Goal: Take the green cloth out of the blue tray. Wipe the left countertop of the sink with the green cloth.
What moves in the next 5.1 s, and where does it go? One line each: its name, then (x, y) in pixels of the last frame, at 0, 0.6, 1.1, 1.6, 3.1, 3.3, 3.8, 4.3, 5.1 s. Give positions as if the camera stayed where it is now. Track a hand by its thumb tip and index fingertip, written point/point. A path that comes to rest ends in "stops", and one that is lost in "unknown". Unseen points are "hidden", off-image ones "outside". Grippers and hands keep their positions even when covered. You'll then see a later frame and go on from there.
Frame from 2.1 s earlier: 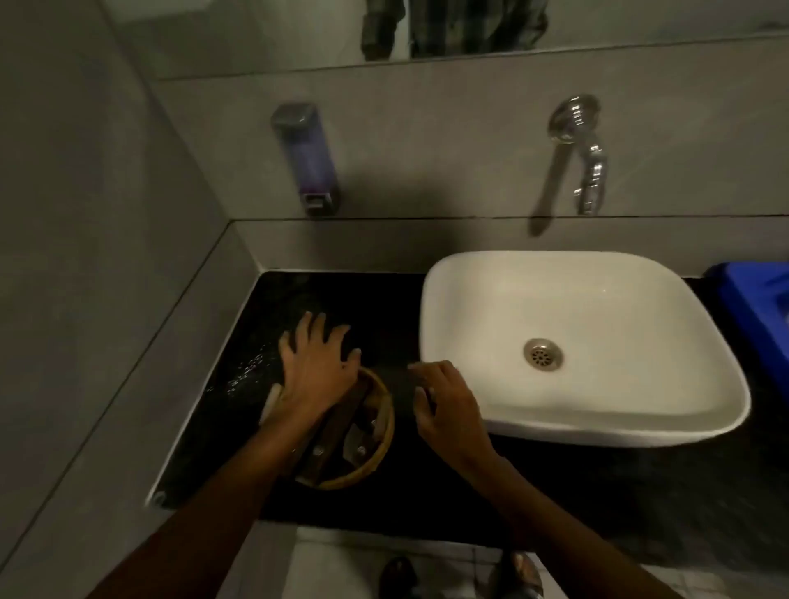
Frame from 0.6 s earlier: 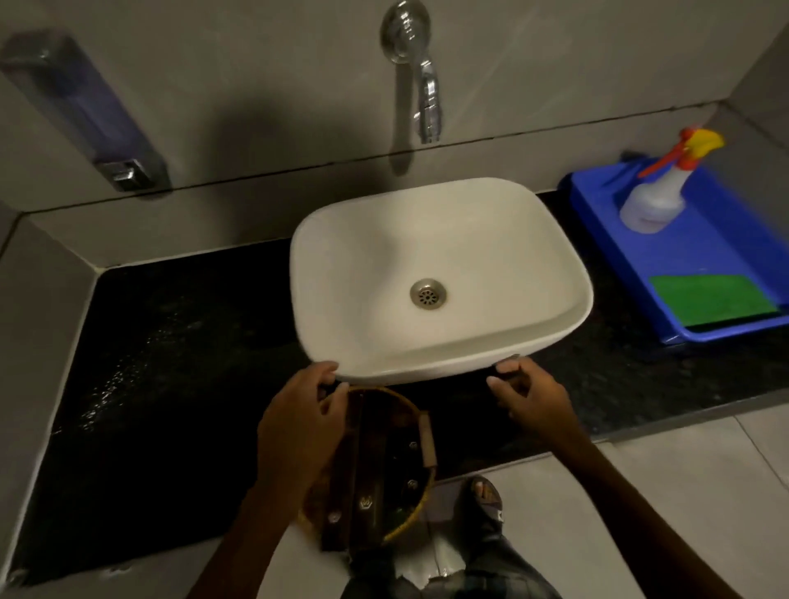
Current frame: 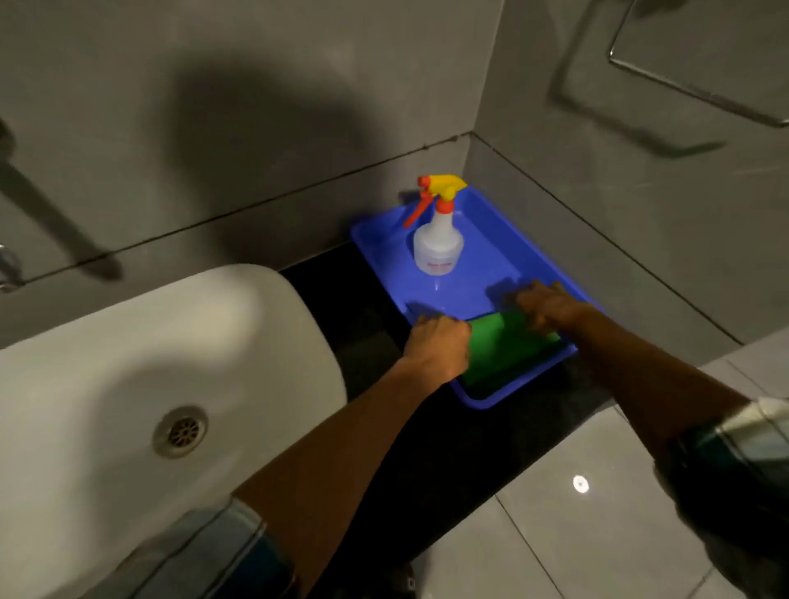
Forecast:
green cloth: (505, 346) (483, 285) outside outside outside outside outside outside outside
left hand: (460, 345)/(459, 329) (448, 304)/(435, 297) outside outside outside outside outside outside outside
right hand: (530, 328)/(504, 301) (505, 249)/(507, 243) outside outside outside outside outside outside outside

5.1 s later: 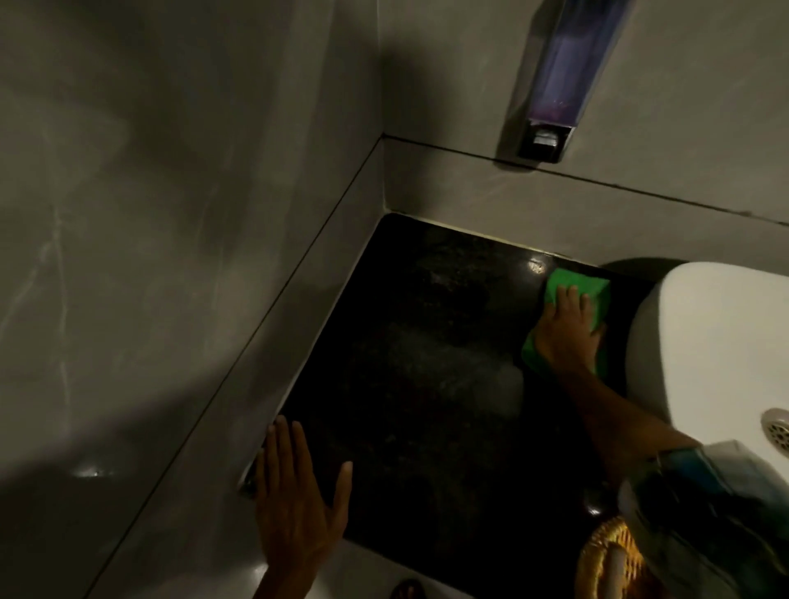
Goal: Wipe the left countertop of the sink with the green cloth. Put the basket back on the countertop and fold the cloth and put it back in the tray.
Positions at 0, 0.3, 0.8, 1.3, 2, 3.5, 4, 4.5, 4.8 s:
green cloth: (570, 319) (453, 292) (433, 469) (422, 457) (358, 468) (450, 443) (522, 425) (509, 309) (518, 341)
left hand: (347, 461)/(295, 430) (348, 461)/(296, 423) (358, 456)/(320, 418) (460, 477)/(424, 424) (385, 508)/(383, 439) (410, 468)/(404, 439) (477, 454)/(471, 416) (463, 330)/(463, 307) (515, 389)/(503, 364)
right hand: (550, 310)/(562, 290) (425, 298)/(426, 274) (413, 456)/(415, 420) (501, 450)/(505, 420) (488, 439)/(494, 412) (519, 428)/(504, 416) (599, 461)/(585, 440) (576, 335)/(570, 317) (577, 408)/(571, 363)

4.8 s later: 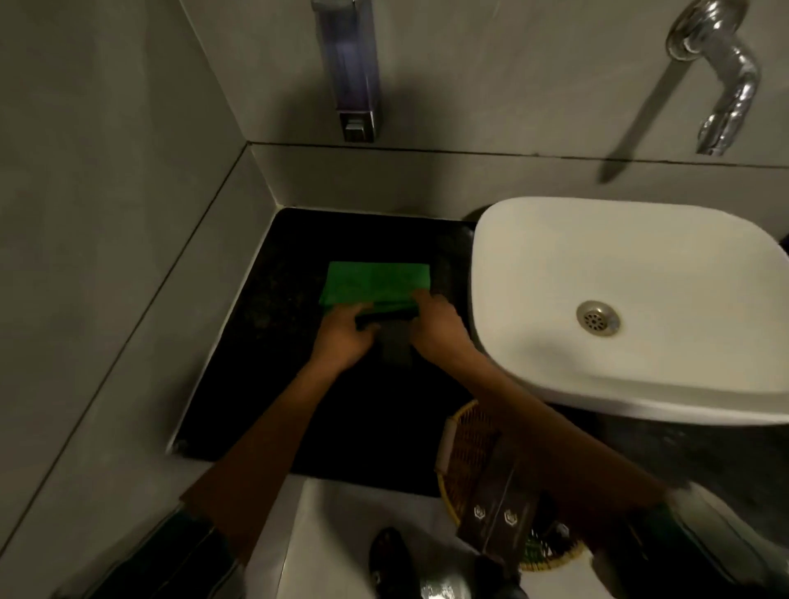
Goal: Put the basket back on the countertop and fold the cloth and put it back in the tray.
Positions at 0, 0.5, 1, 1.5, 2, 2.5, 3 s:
round wicker basket with tools: (512, 488) (517, 485) (351, 400) (334, 379) (334, 379) (334, 379) hidden
green cloth: (376, 288) (373, 291) (373, 291) (373, 285) (378, 248) (788, 292) outside
left hand: (374, 325)/(369, 309) (453, 456)/(436, 424) (289, 373)/(286, 380) (329, 269)/(312, 264) (351, 237)/(344, 230) (781, 280)/outside outside
right hand: (414, 327)/(413, 295) (581, 488)/(598, 470) (405, 391)/(413, 368) (401, 275)/(439, 269) (411, 236)/(415, 244) outside outside

